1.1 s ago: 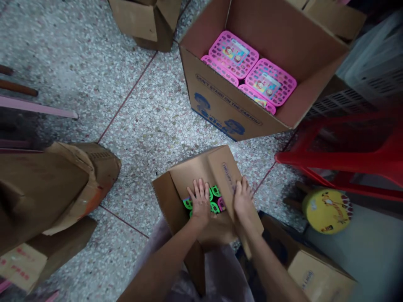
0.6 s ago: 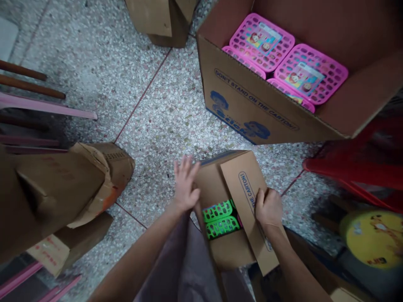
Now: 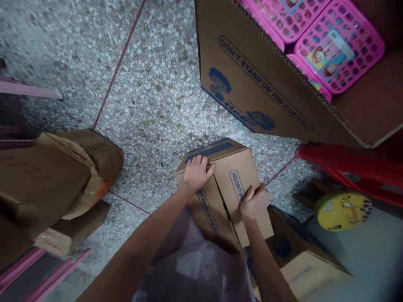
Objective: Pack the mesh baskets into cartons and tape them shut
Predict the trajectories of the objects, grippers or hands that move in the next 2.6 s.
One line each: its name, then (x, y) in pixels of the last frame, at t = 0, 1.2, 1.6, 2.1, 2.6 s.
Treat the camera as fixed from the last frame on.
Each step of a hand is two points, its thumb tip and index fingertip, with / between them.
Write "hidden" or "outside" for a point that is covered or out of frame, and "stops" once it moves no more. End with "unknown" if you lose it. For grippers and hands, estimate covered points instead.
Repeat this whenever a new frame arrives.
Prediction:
cardboard carton of green and pink mesh baskets: (224, 197) (222, 178) (216, 178) (220, 178) (217, 181)
left hand: (212, 166)/(205, 164) (219, 167)/(213, 162) (216, 168)/(209, 164) (212, 158)/(209, 162) (209, 158)/(206, 163)

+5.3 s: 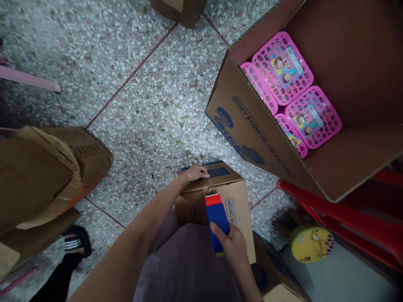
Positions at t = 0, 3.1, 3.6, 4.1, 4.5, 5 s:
cardboard carton of green and pink mesh baskets: hidden (217, 224) (217, 221) (221, 218) (223, 223) (231, 226)
blue and red tape dispenser: (217, 220) (226, 278) (229, 299) outside outside outside
right hand: (214, 223)/(216, 228) (226, 284)/(227, 280) (229, 296)/(229, 293) unknown

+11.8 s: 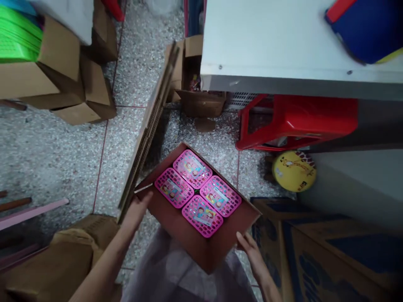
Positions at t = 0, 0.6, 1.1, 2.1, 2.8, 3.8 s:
cardboard carton of pink mesh baskets: (196, 206) (190, 196) (191, 197) (194, 187) (194, 190) (184, 184)
right hand: (238, 233)/(237, 240) (210, 194)/(210, 199) (202, 198)/(206, 201) (209, 170)/(217, 165) (205, 173)/(213, 165) (174, 158)/(178, 158)

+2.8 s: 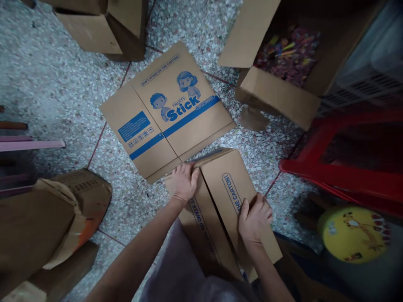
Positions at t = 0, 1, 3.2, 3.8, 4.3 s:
cardboard carton of pink mesh baskets: (224, 218) (212, 205) (189, 185) (200, 184) hidden
blue and red tape dispenser: hidden hidden (264, 213) (225, 205) (229, 212)
left hand: (195, 169)/(194, 165) (213, 174)/(202, 161) (174, 141)/(191, 153) (192, 165)/(190, 169) unknown
right hand: (247, 199)/(260, 190) (208, 156)/(213, 158) (229, 218)/(246, 207) (196, 206)/(212, 199) (203, 200)/(212, 205)

